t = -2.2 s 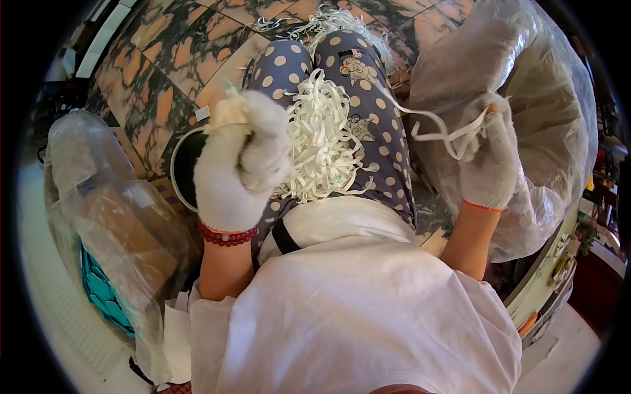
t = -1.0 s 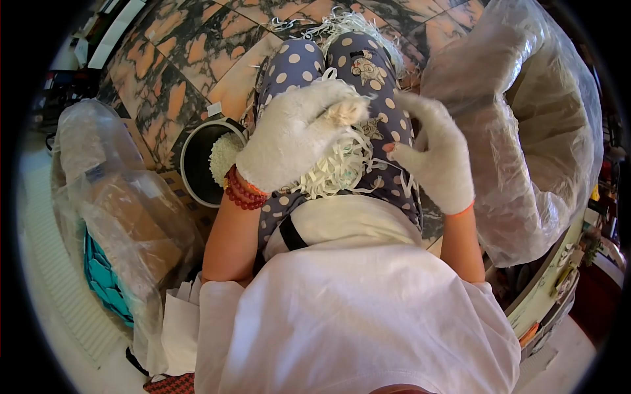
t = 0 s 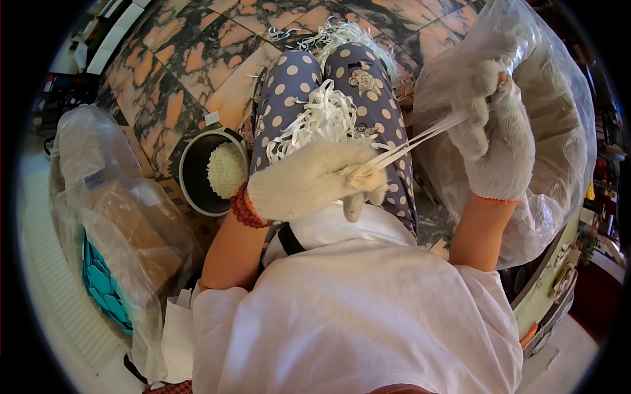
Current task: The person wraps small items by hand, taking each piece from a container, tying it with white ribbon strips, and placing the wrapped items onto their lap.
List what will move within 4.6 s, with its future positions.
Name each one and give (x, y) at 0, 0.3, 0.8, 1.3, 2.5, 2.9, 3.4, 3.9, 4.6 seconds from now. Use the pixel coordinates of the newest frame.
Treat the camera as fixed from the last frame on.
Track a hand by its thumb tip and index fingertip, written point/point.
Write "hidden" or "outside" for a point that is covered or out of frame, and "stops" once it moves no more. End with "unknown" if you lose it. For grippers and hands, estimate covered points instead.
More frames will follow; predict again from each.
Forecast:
bunch of white ribbon strips: (414, 143) (374, 145) (371, 176) (450, 190) hidden hidden hidden hidden hidden
bunch of white ribbon strips: hidden hidden hidden hidden (366, 151) (396, 168) (522, 147) hidden hidden
left hand: (370, 173)/(372, 194) (347, 167)/(357, 182) (356, 186)/(355, 196) (339, 225)/(325, 233) (348, 178)/(361, 156) (372, 173)/(380, 162) (332, 212)/(329, 212) (319, 179)/(331, 180) (374, 188)/(371, 166)
right hand: (513, 79)/(487, 89) (453, 111)/(463, 85) (384, 175)/(368, 176) (552, 147)/(546, 148) (387, 150)/(388, 140) (403, 162)/(400, 157) (579, 151)/(582, 143) (539, 124)/(541, 112) (375, 177)/(376, 172)

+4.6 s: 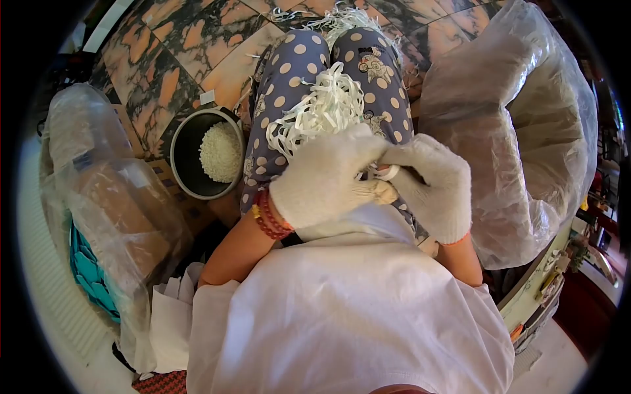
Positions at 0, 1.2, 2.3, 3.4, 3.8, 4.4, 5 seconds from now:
bunch of white ribbon strips: (385, 172) (369, 177) (442, 163) (507, 158) (530, 125) hidden hidden
left hand: (383, 180)/(382, 157) (364, 186)/(368, 194) (355, 212)/(355, 226) (357, 163)/(369, 182) (318, 158)/(341, 168) (216, 141)/(205, 137) (393, 198)/(369, 207)
right hand: (387, 169)/(389, 164) (371, 203)/(354, 153) (550, 89)/(544, 98) unknown

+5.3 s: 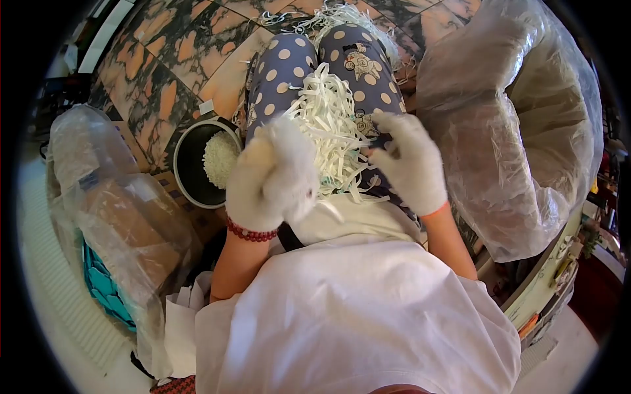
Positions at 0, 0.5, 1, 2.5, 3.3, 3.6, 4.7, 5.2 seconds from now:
bunch of white ribbon strips: (320, 202) (369, 153) (421, 134) hidden hidden hidden hidden hidden
bunch of white ribbon strips: hidden hidden hidden hidden hidden hidden (356, 163) (378, 174)
left hand: (302, 159)/(308, 170) (348, 124)/(366, 108) (359, 179)/(370, 178) (288, 205)/(279, 222) (235, 148)/(224, 139) (235, 133)/(225, 123) (349, 169)/(364, 170) (357, 185)/(364, 189)
right hand: (377, 151)/(378, 121) (395, 161)/(391, 158) (486, 110)/(483, 98) (614, 174)/(611, 171) (360, 121)/(364, 99) (369, 120)/(368, 116) (428, 134)/(436, 92) (384, 160)/(385, 173)

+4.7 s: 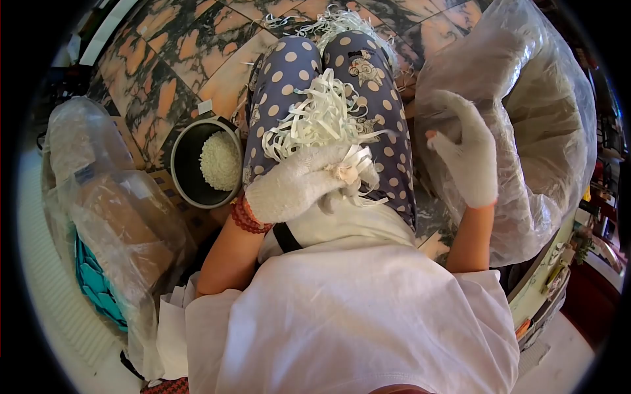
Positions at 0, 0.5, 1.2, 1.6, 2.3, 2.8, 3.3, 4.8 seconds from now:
bunch of white ribbon strips: (360, 165) (381, 176) (491, 182) (537, 134) hidden hidden hidden hidden
bunch of white ribbon strips: hidden hidden hidden hidden hidden (393, 143) (433, 163) (379, 164)
left hand: (353, 171)/(367, 173) (359, 187)/(366, 191) (307, 201)/(301, 211) (218, 148)/(227, 145) (234, 146)/(224, 138) (393, 164)/(402, 122) (401, 168)/(402, 211) (350, 175)/(359, 177)
right hand: (428, 140)/(437, 100) (389, 162)/(388, 175) (604, 171)/(595, 168) (565, 139)/(564, 131) (364, 106)/(356, 96) (409, 137)/(408, 133) (440, 138)/(436, 141) (447, 107)/(439, 124)

